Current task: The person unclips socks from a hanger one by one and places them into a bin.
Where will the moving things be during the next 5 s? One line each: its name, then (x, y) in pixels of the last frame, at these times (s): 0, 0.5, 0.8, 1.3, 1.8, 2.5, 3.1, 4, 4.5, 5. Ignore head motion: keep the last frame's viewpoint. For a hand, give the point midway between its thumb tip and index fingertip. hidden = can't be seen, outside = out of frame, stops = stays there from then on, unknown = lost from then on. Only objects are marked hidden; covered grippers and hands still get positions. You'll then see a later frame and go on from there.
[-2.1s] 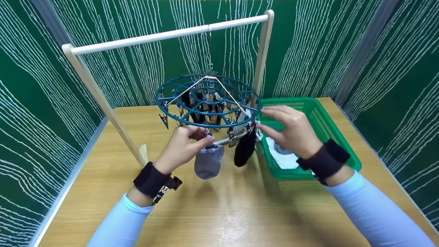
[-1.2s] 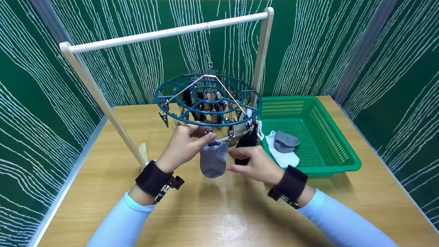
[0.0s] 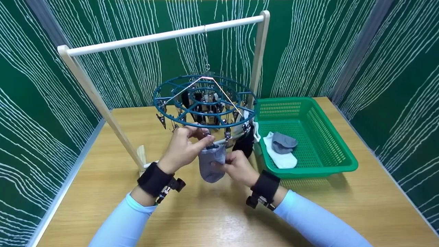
grey sock: (211, 163) (212, 165) (213, 164) (218, 172) (248, 160) (289, 122) (295, 132) (281, 147) stops
left hand: (221, 136) (222, 137) (222, 137) (220, 136) (220, 135) (219, 133) (218, 134) (216, 136) (214, 136) (212, 136)
right hand: (222, 163) (222, 165) (223, 165) (231, 167) (257, 152) (301, 114) (304, 119) (290, 141) (281, 128) (270, 105)

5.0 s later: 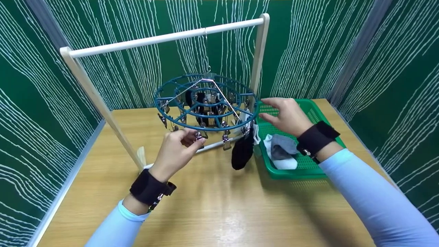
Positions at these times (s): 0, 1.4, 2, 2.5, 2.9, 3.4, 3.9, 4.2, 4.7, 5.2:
left hand: (212, 137) (208, 123) (189, 119) (182, 117) (180, 115) (180, 115) (197, 129) (212, 137) (223, 136) (226, 136)
right hand: (269, 107) (265, 105) (260, 108) (254, 114) (254, 118) stops

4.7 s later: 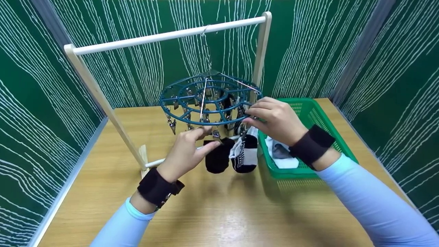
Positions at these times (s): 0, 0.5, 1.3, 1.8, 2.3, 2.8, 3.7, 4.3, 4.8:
black sock: (217, 156) (217, 156) (217, 156) (217, 156) (217, 156) (217, 156) (215, 157) (215, 159) (212, 168)
right hand: (253, 117) (253, 118) (257, 122) (259, 143) (240, 165) (231, 161) (221, 166) (222, 171) (223, 181)

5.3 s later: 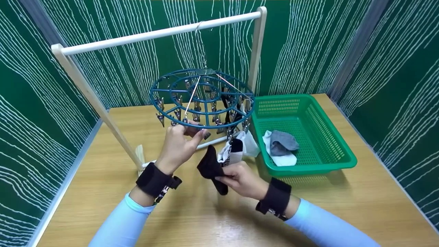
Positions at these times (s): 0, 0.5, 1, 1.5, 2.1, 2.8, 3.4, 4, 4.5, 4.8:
black sock: (212, 169) (234, 151) (264, 120) (281, 102) (279, 119) (279, 143) stops
left hand: (215, 130) (214, 129) (211, 129) (213, 132) (212, 134) (211, 134) (210, 135) (211, 136) (207, 138) (206, 134)
right hand: (225, 177) (244, 158) (273, 129) (294, 110) (291, 119) (290, 139) (288, 128) (267, 102) (261, 98) (260, 97)

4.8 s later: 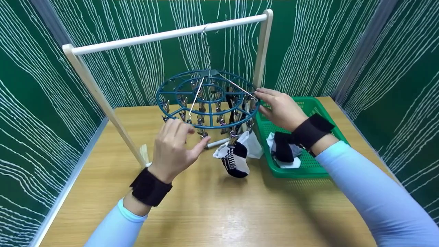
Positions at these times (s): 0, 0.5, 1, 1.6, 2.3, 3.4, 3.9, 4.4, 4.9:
left hand: (210, 134) (216, 122) (202, 119) (189, 118) (207, 136) (220, 141) (221, 141) (221, 142) (222, 138)
right hand: (265, 99) (267, 97) (266, 101) (259, 113) (258, 116) (259, 118) (260, 118) (264, 119) (248, 153)

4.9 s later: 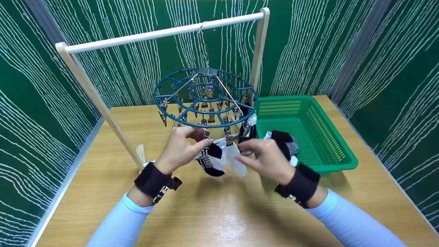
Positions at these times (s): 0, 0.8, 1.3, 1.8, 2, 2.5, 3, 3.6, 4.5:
black and white checkered sock: (211, 161) (212, 161) (212, 162) (213, 163) (214, 163) (221, 162) (241, 161) (274, 144) (285, 120)
left hand: (219, 137) (218, 137) (216, 137) (216, 136) (215, 135) (214, 134) (213, 133) stops
right hand: (246, 152) (226, 169) (230, 168) (233, 171) (235, 170) (237, 167) (254, 152) (281, 126) (300, 108)

